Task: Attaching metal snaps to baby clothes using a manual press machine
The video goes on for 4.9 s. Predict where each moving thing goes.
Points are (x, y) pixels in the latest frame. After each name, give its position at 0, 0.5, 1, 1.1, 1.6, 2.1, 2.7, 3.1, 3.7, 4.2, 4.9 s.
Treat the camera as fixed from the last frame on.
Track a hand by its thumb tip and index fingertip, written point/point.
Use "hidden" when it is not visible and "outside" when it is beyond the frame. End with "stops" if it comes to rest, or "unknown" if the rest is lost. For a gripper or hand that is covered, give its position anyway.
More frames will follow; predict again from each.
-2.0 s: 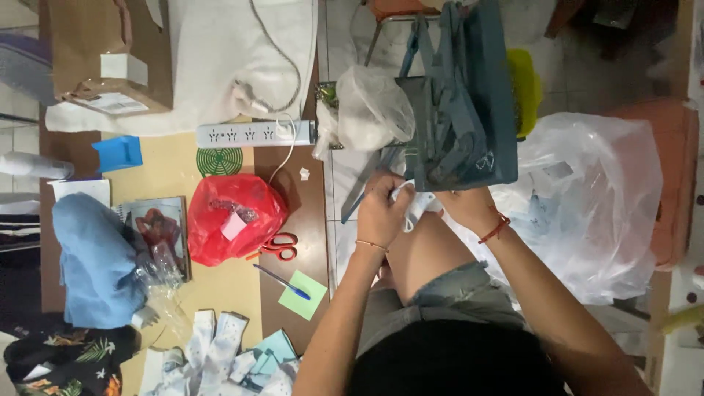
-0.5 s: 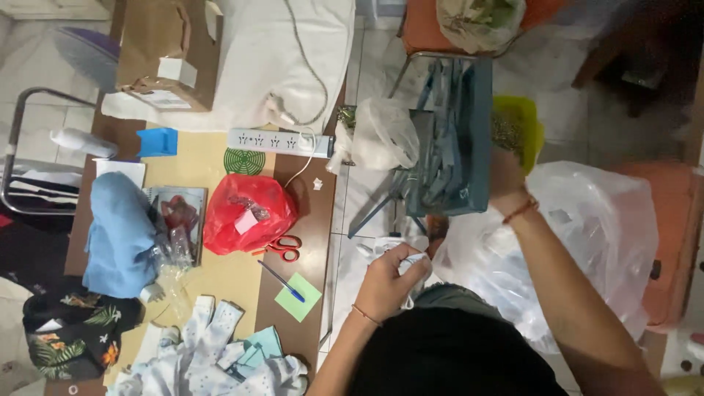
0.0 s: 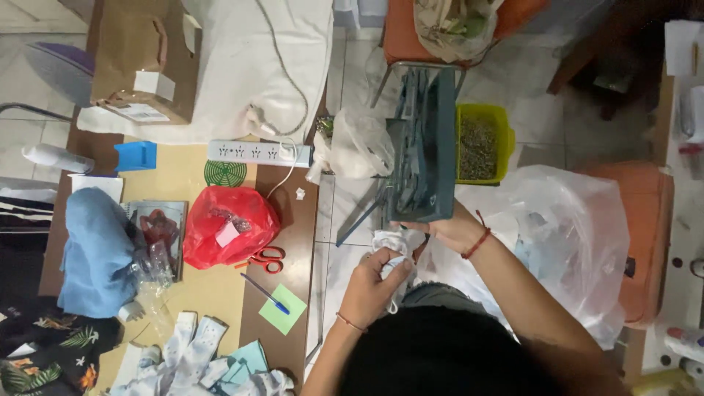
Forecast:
white baby garment with blue print: (394, 251) (386, 248) (389, 250) (389, 250) (384, 253) (379, 260) (385, 266) (382, 282) (427, 297) (420, 303) (409, 293)
left hand: (409, 264)/(406, 264) (404, 258)/(401, 266) (405, 263)/(402, 266) (406, 265)/(403, 265) (405, 268)/(401, 267) (401, 272)/(398, 271) (385, 296)/(386, 294) (340, 302)/(324, 310) (420, 298)/(418, 274) (420, 304)/(406, 301) (407, 291)/(399, 290)
right hand: (406, 207)/(401, 188) (466, 176)/(455, 167) (478, 137)/(484, 141) (479, 138)/(483, 135) (417, 189)/(421, 181) (403, 209)/(406, 200) (406, 296)/(418, 284) (434, 303)/(427, 286) (428, 309)/(423, 283) (439, 283)/(431, 290) (432, 306)/(435, 294)

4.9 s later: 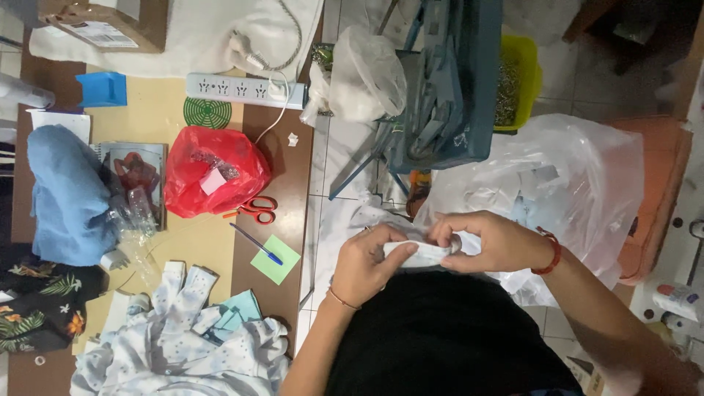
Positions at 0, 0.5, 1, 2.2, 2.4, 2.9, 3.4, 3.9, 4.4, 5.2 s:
white baby garment with blue print: (416, 249) (417, 231) (403, 191) (403, 188) (405, 212) (416, 254) (435, 258) (420, 255) (424, 265) (417, 248)
left hand: (413, 247)/(404, 246) (420, 223)/(414, 224) (391, 165)/(388, 173) (391, 170)/(388, 168) (361, 215)/(374, 180) (335, 252)/(342, 234) (383, 243)/(372, 247) (397, 260)/(383, 263) (419, 281)/(420, 277) (411, 266)/(408, 268)
right hand: (440, 263)/(444, 250) (427, 216)/(427, 215) (406, 156)/(410, 141) (408, 160)/(414, 141) (429, 195)/(425, 194) (467, 234)/(466, 235) (480, 261)/(456, 252) (446, 264)/(434, 253) (447, 260)/(435, 247) (474, 164)/(467, 154)

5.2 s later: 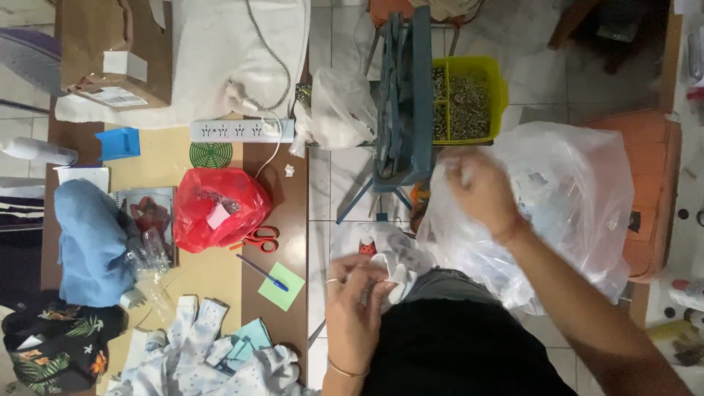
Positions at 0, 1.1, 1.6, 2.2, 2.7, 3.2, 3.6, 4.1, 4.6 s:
white baby garment with blue print: (391, 259) (399, 251) (395, 245) (393, 245) (385, 243) (381, 245) (376, 247) stops
left hand: (386, 277)/(383, 279) (375, 267)/(365, 270) (378, 266)/(369, 268) (379, 265)/(374, 269) (374, 265)/(370, 268) (370, 268)/(366, 271) (368, 267)/(364, 269) (361, 266)/(359, 269) (361, 269)/(358, 271)
right hand: (445, 175)/(437, 166) (384, 187)/(381, 180) (395, 186)/(388, 172) (472, 120)/(474, 127) (466, 120)/(465, 127) (468, 119)/(459, 117) (467, 119)/(462, 112) (383, 185)/(396, 155) (386, 190)/(390, 176)

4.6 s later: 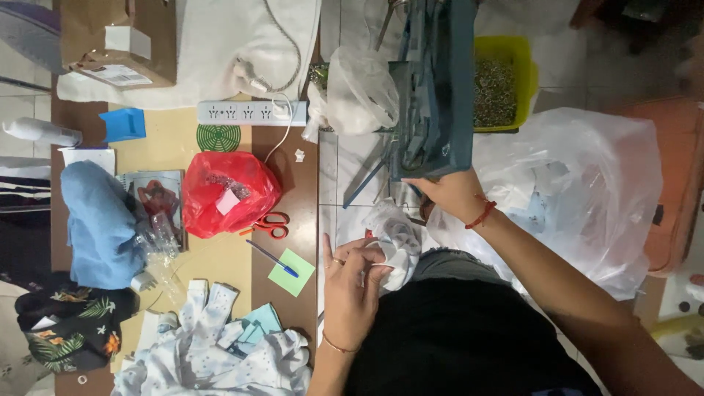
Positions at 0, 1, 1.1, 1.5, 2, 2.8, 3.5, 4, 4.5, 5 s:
white baby garment with blue print: (394, 240) (394, 269) (398, 273) (399, 274) (404, 258) (413, 258) (406, 227) (402, 204) (399, 192) (385, 201)
left hand: (384, 264)/(380, 265) (396, 319)/(390, 319) (400, 319)/(394, 322) (395, 321)/(388, 322) (383, 320)/(377, 320) (389, 227)/(391, 218) (405, 205)/(402, 201) (393, 174)/(392, 178) (392, 172)/(390, 180) (390, 170)/(386, 178)
right hand: (406, 179)/(410, 164) (402, 276)/(411, 279) (400, 275)/(413, 276) (405, 258)/(404, 259) (437, 206)/(432, 199) (403, 223)/(396, 228) (418, 205)/(416, 198) (409, 166)/(410, 153) (409, 163)/(413, 149) (417, 168)/(423, 149)

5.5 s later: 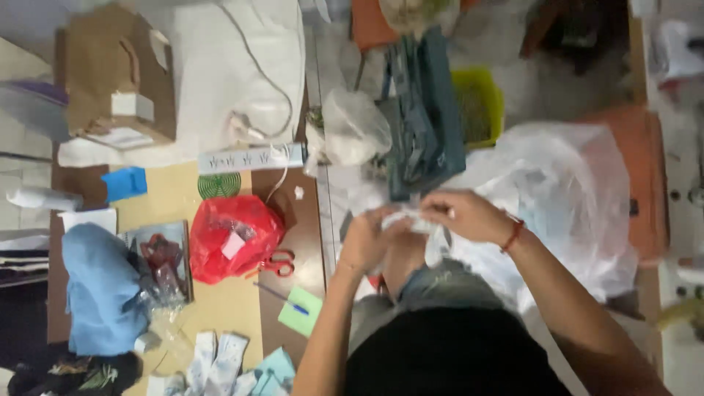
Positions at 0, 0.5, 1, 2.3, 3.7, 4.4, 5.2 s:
white baby garment with blue print: (418, 229) (430, 261) (428, 264) (432, 263) (428, 265) (441, 269) (447, 264)
left hand: (410, 222)/(405, 220) (413, 245)/(413, 248) (411, 254)/(413, 260) (418, 250)/(421, 255) (411, 254)/(413, 260) (398, 265)/(398, 257) (434, 283)/(426, 265)
right hand: (427, 213)/(420, 206) (443, 133)/(440, 136) (406, 202)/(408, 180) (466, 125)/(469, 118) (410, 191)/(413, 190) (496, 269)/(486, 256) (476, 263)/(473, 253)

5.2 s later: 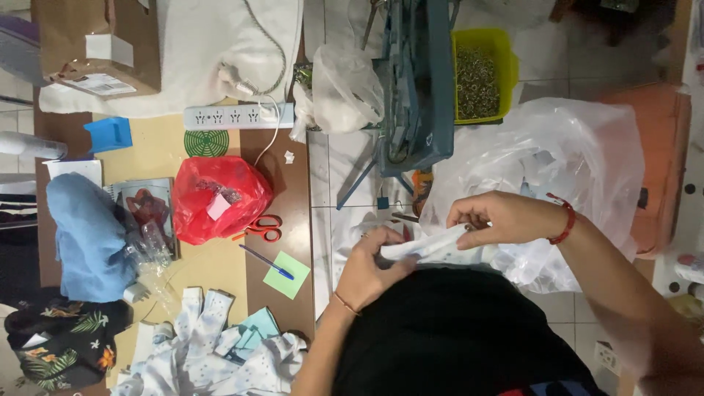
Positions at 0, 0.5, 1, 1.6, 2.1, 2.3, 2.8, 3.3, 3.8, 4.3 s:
white baby garment with blue print: (427, 246) (408, 220) (393, 194) (388, 184) (389, 190) (392, 189) (409, 251) (404, 241) (410, 239) (414, 234)
left hand: (410, 265)/(405, 246) (398, 203)/(396, 202) (378, 167)/(377, 173) (380, 169)/(376, 174) (380, 171)/(378, 171) (386, 171)/(381, 173) (412, 232)/(407, 230) (411, 227)/(407, 228) (415, 224)/(409, 225) (420, 224)/(413, 225)
right hand: (457, 247)/(456, 236) (409, 200)/(409, 201) (388, 161)/(392, 144) (389, 160)/(394, 146) (395, 160)/(402, 146) (405, 167)/(419, 174) (445, 101)/(450, 102) (444, 89)/(443, 101) (446, 98)/(450, 109) (399, 176)/(397, 149)

